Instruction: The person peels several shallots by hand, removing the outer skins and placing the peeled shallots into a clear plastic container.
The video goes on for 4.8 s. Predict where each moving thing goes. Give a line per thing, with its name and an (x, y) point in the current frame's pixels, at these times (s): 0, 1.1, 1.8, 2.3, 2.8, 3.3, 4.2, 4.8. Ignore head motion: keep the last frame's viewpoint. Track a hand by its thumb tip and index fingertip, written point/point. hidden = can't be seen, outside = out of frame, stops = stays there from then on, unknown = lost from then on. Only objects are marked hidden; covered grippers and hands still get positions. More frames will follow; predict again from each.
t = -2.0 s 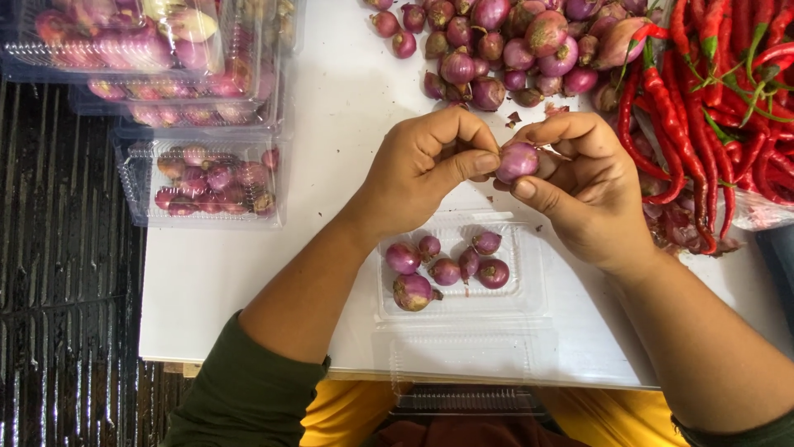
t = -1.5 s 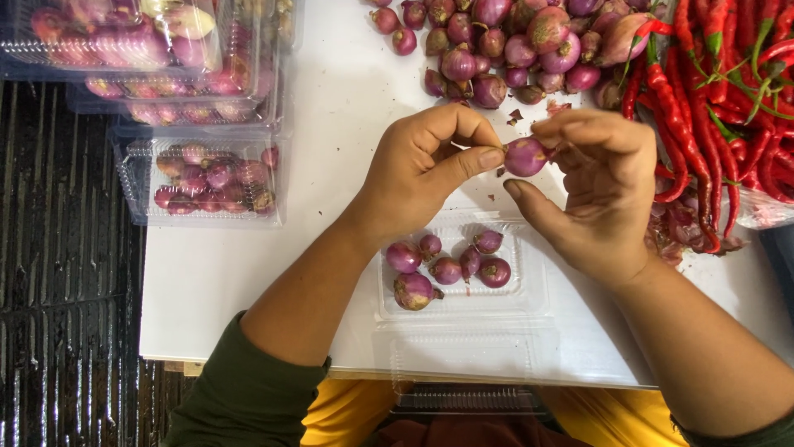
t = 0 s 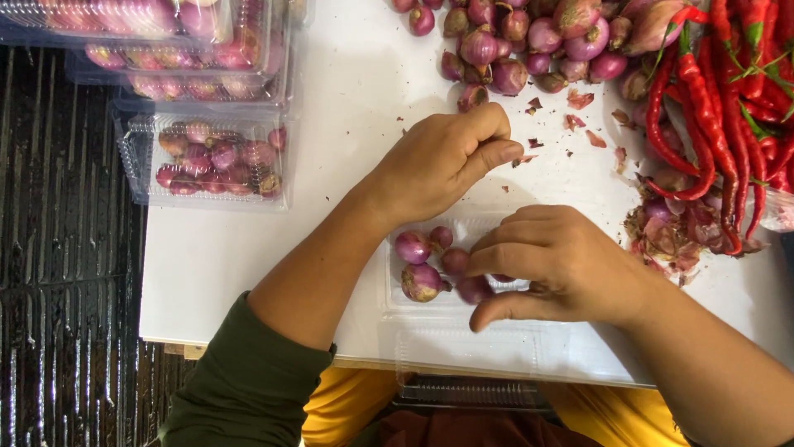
round reddish-purple shallot: (473, 99) (468, 120) (528, 133) (517, 138) (518, 152) (518, 151) (527, 157) (519, 153)
left hand: (518, 146)/(496, 153) (475, 142)/(466, 126) (526, 164)/(533, 112) (517, 166)/(532, 114) (519, 180)/(530, 140) (517, 178)/(536, 132) (516, 178)/(549, 136) (530, 179)/(528, 137)
right hand: (473, 333)/(460, 269) (546, 140)/(539, 136) (553, 142)/(550, 120) (533, 157)/(544, 135) (541, 149)/(541, 151) (533, 160)/(544, 153) (555, 134)/(555, 151) (523, 182)/(547, 132)

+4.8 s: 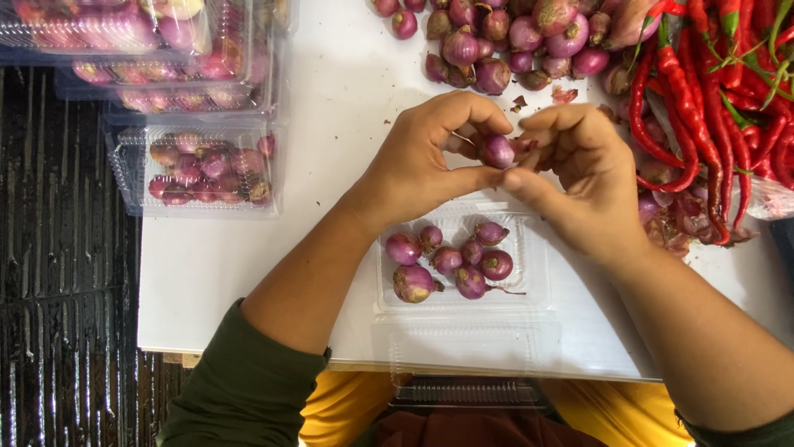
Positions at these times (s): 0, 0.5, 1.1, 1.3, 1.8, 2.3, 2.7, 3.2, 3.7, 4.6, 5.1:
round reddish-purple shallot: (498, 151) (498, 141) (501, 142) (501, 148) (501, 143) (517, 145) (512, 147) (512, 149) (511, 145) (509, 145) (505, 151)
left hand: (512, 177)/(508, 135) (505, 165)/(506, 127) (508, 168)/(498, 130) (507, 175)/(508, 135) (504, 167)/(508, 126) (504, 150)/(520, 126) (506, 156)/(509, 137) (509, 156)/(511, 144) (498, 149)/(513, 124) (499, 152)/(521, 119) (503, 176)/(516, 133)
right hand: (506, 179)/(528, 129) (531, 136)/(550, 124) (528, 146)/(530, 136) (511, 162)/(528, 139) (523, 154)/(526, 136) (503, 179)/(520, 122) (504, 178)/(509, 140) (501, 177)/(509, 147) (514, 162)/(520, 139) (549, 128)/(547, 138) (530, 143)/(527, 140)

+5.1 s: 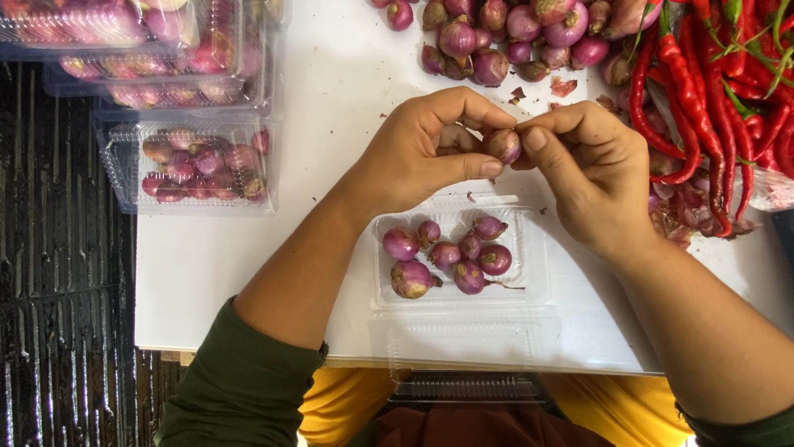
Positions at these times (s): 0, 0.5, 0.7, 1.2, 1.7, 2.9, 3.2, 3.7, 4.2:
left hand: (501, 170)/(513, 127) (498, 164)/(505, 121) (498, 169)/(504, 135) (507, 175)/(511, 141) (494, 166)/(503, 124) (481, 159)/(503, 150) (489, 169)/(511, 146) (501, 154)/(520, 110) (504, 160)/(522, 114)
right hand: (528, 137)/(525, 133) (511, 160)/(525, 129) (518, 139)/(526, 142) (499, 168)/(528, 140) (509, 157)/(519, 137) (515, 144)/(511, 144) (527, 146)/(520, 150) (535, 128)/(536, 127) (515, 157)/(517, 120)

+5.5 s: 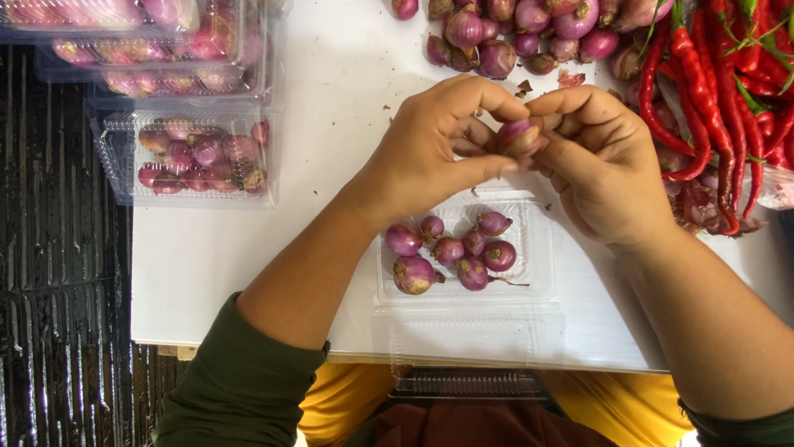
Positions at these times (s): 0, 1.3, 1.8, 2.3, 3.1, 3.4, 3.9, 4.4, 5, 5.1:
round reddish-purple shallot: (517, 138) (502, 190) (459, 227) stops
slender purple shallot: (438, 51) (438, 51) (438, 51) (438, 51) (423, 70) (446, 83) (528, 124) (513, 129) (515, 135) (514, 138)
left hand: (521, 168)/(522, 122) (498, 119)/(491, 133) (484, 159)/(501, 158) (475, 182)/(488, 175) (445, 102)/(433, 68) (452, 93)/(456, 36) (512, 152)/(524, 98) (520, 148)/(527, 108) (514, 155)/(523, 120) (518, 157)/(520, 117)
right hand: (534, 138)/(534, 110) (489, 207)/(504, 192) (464, 240)/(453, 220) (476, 201)/(475, 202) (526, 131)/(524, 115) (529, 124)/(529, 117) (523, 148)/(553, 105) (535, 135)/(542, 121) (517, 154)/(533, 130) (519, 152)/(528, 133)

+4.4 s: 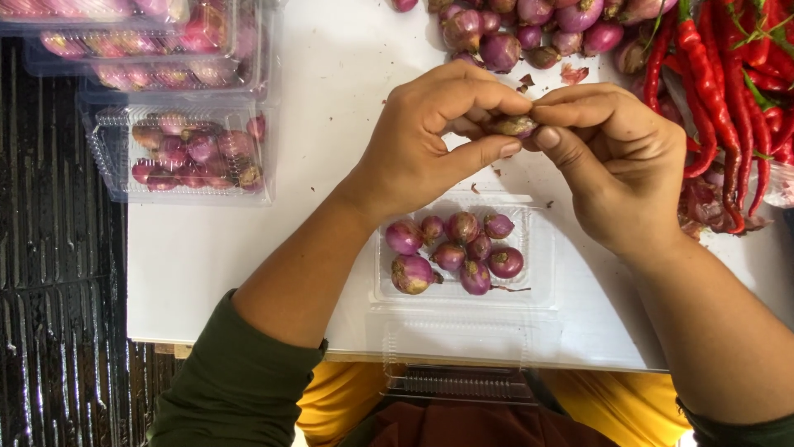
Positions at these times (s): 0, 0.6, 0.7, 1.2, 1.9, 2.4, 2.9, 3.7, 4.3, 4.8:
left hand: (520, 145)/(528, 104) (514, 152)/(524, 116) (519, 154)/(521, 113) (514, 156)/(524, 120) (516, 155)/(523, 125) (519, 145)/(520, 120) (513, 141)/(515, 110) (516, 133)/(524, 101) (509, 121)/(523, 110) (514, 133)/(508, 131)
right hand: (536, 132)/(543, 117) (517, 151)/(535, 126) (520, 149)/(529, 130) (540, 128)/(536, 134) (533, 129)/(535, 137) (525, 135)/(535, 125) (558, 100)/(547, 104) (549, 120)/(549, 114) (569, 100)/(577, 116) (519, 153)/(530, 126)

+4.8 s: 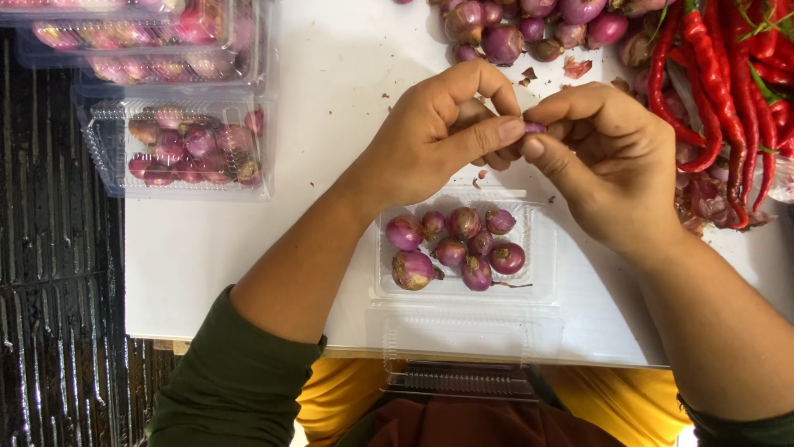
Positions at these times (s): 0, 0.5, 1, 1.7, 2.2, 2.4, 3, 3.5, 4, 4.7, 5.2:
slender purple shallot: (530, 130) (524, 230) stops
small brown-skinned shallot: (546, 50) (546, 50) (546, 50) (546, 50) (546, 50) (546, 50) (534, 83) (524, 109) (516, 122) (516, 123) (510, 130)
left hand: (519, 127)/(513, 125) (514, 126)/(503, 138) (503, 156)/(497, 159) (475, 201)/(470, 203) (469, 99)/(466, 90) (459, 93)/(463, 79) (475, 108)/(476, 97) (513, 132)/(518, 81) (510, 137)/(524, 88) (518, 145)/(528, 103) (511, 148)/(517, 115)
right hand: (523, 147)/(534, 119) (527, 239)/(499, 228) (546, 149)/(528, 155) (517, 230)/(496, 228) (560, 118)/(534, 60) (576, 103)/(551, 33) (559, 105)/(571, 54) (524, 132)/(564, 53) (519, 143)/(534, 111) (537, 125)/(559, 101) (534, 131)/(529, 122)

